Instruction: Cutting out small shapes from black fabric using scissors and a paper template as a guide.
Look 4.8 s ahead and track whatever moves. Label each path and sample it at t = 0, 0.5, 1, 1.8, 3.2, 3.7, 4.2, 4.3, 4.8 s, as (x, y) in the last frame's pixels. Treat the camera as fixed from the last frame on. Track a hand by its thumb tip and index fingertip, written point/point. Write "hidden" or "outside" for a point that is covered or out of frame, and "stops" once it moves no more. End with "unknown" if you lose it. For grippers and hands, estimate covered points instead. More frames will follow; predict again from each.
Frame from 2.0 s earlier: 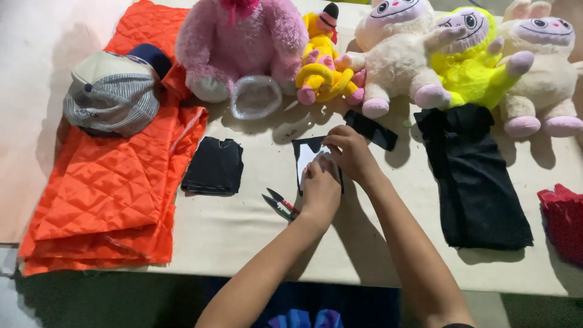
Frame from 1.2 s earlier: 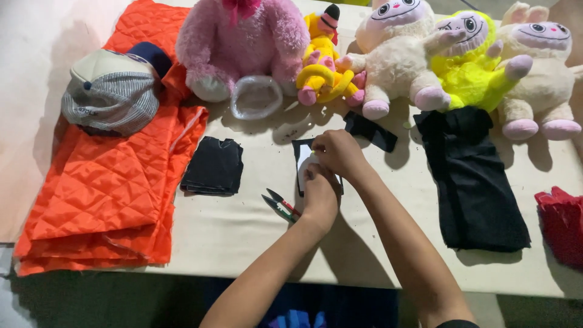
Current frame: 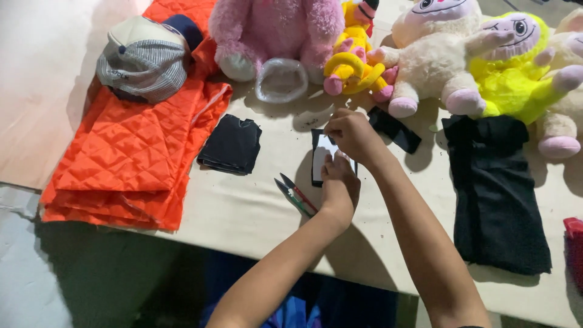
small black fabric piece: (317, 142) (317, 142) (317, 142) (317, 142) (342, 157) (343, 153) (337, 156) (335, 157) (341, 156)
white paper template: (324, 153) (324, 153) (324, 153) (324, 153) (374, 174) (368, 163) stops
left hand: (338, 194)/(343, 163) (338, 199)/(341, 180) (340, 200)/(342, 192) (345, 189)/(346, 184) (333, 149)/(328, 135) (338, 148)/(334, 145) (337, 141)/(335, 139) stops
right hand: (329, 132)/(324, 135) (318, 145)/(312, 147) (317, 153)/(311, 156) (316, 155)/(313, 158) (387, 153)/(387, 143) stops

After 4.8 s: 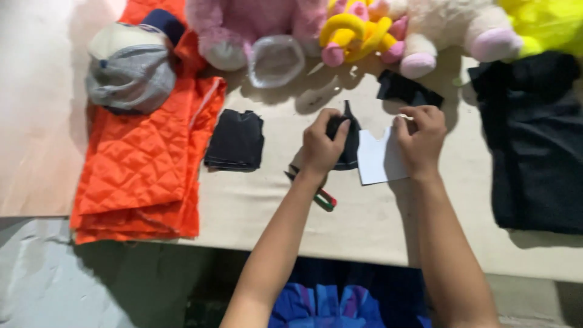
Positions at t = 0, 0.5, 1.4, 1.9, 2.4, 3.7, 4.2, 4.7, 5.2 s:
small black fabric piece: (346, 139) (350, 138) (334, 129) (349, 142) (346, 139) (353, 137) (394, 140) (362, 140) (357, 140)
red and green thread snips: (320, 196) (320, 196) (360, 147) (381, 120) (378, 122) (389, 129) (391, 127) (393, 126) (395, 124)
left hand: (346, 120)/(339, 116) (357, 129)/(353, 111) (332, 113)/(329, 106) (339, 113)/(351, 115) (342, 117)/(345, 116) (342, 117)/(342, 130) (394, 136)/(393, 131) (366, 133)/(361, 134) (363, 125)/(359, 129)
right hand: (399, 119)/(401, 112) (405, 111)/(411, 104) (363, 159)/(362, 157) (384, 123)/(382, 120) (366, 130)/(372, 127) (376, 128)/(383, 134) (420, 135)/(432, 133) (382, 127)/(387, 129) (379, 125)/(385, 126)

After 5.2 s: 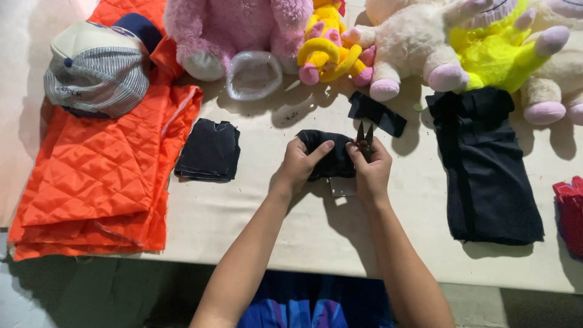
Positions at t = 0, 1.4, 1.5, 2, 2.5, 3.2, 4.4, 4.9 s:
small black fabric piece: (329, 156) (326, 146) (326, 147) (328, 166) (345, 164) (320, 151) (317, 140) (320, 144)
red and green thread snips: (364, 142) (361, 141) (361, 142) (368, 152) (370, 147) (360, 147) (361, 145) (353, 146)
left hand: (335, 142)/(331, 145) (321, 136)/(319, 118) (324, 137)/(321, 119) (311, 134)/(341, 131) (352, 170)/(350, 131) (328, 133)/(318, 147) (306, 119)/(325, 122) (315, 134)/(321, 135)
right hand: (349, 143)/(355, 144) (351, 144)/(345, 143) (349, 145)/(346, 144) (355, 160)/(352, 155) (360, 155)/(355, 151) (344, 151)/(344, 150) (351, 146)/(348, 145) (336, 150)/(338, 142)

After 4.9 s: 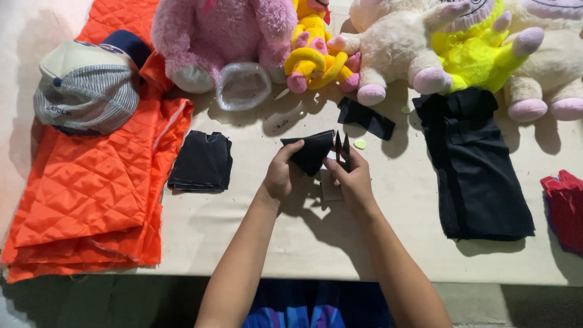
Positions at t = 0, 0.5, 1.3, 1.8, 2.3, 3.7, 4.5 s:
small black fabric piece: (311, 151) (316, 160) (307, 155) (294, 140) (318, 145) stops
red and green thread snips: (343, 152) (353, 149) (351, 146) (344, 148) (366, 150) (364, 147) (370, 146)
left hand: (305, 142)/(311, 143) (318, 147)/(316, 149) (315, 144)/(310, 145) (309, 139)/(300, 128) (282, 133)/(311, 128) (321, 143)/(332, 147) (308, 140)/(320, 135)
right hand: (326, 157)/(328, 149) (334, 151)/(339, 151) (339, 149)/(336, 147) (343, 146)/(329, 145) (349, 147)/(352, 152) (366, 138)/(353, 133) (353, 144)/(354, 140)

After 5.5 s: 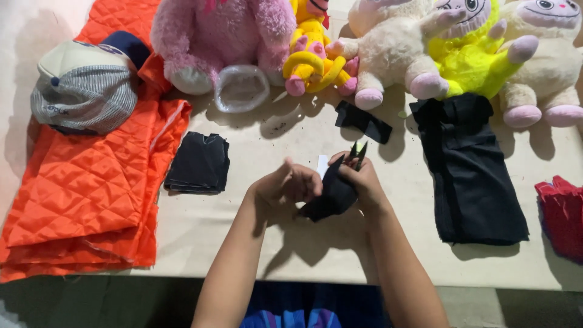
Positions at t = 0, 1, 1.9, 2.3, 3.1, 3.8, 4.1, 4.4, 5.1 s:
small black fabric piece: (332, 194) (310, 167) (304, 164) (309, 166) (312, 171) (324, 163) (326, 168) (323, 166) (310, 155)
red and green thread snips: (356, 157) (349, 154) (346, 154) (349, 152) (345, 153) (361, 150) (358, 150) (354, 152) (328, 158)
left hand: (285, 157)/(318, 191) (316, 142)/(311, 142) (307, 141)/(284, 127) (317, 150)/(296, 113) (319, 149)/(298, 156) (322, 153)/(318, 130) (310, 157)/(323, 160) (326, 157)/(326, 150) (311, 149)/(312, 137)
right hand: (335, 168)/(332, 161) (326, 158)/(330, 156) (326, 159)/(328, 158) (328, 157)/(328, 156) (327, 157)/(328, 155) (343, 150)/(344, 150) (339, 152)/(341, 152) (336, 152)/(336, 152) (339, 152)/(321, 163)

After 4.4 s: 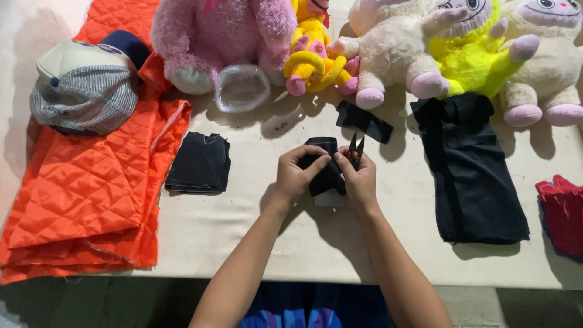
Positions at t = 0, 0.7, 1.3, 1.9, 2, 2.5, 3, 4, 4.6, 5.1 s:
small black fabric piece: (324, 167) (311, 155) (315, 156) (317, 156) (317, 156) (318, 160) stops
red and green thread snips: (355, 152) (330, 159) (332, 166) (332, 163) (332, 162) (334, 163) (337, 169) stops
left hand: (328, 158)/(327, 150) (312, 150)/(313, 137) (325, 157)/(317, 131) (326, 157)/(317, 130) (325, 157)/(317, 130) (329, 161)/(321, 133) (331, 165)/(323, 134) (331, 164)/(324, 133) (334, 167)/(326, 132) (335, 169)/(326, 131)
right hand: (337, 153)/(337, 152) (340, 153)/(322, 163) (338, 154)/(325, 163) (341, 153)/(332, 167) (341, 154)/(331, 169) (342, 154)/(333, 169) (344, 153)/(333, 167) (340, 154)/(329, 167) (342, 153)/(332, 163) (344, 153)/(335, 165)

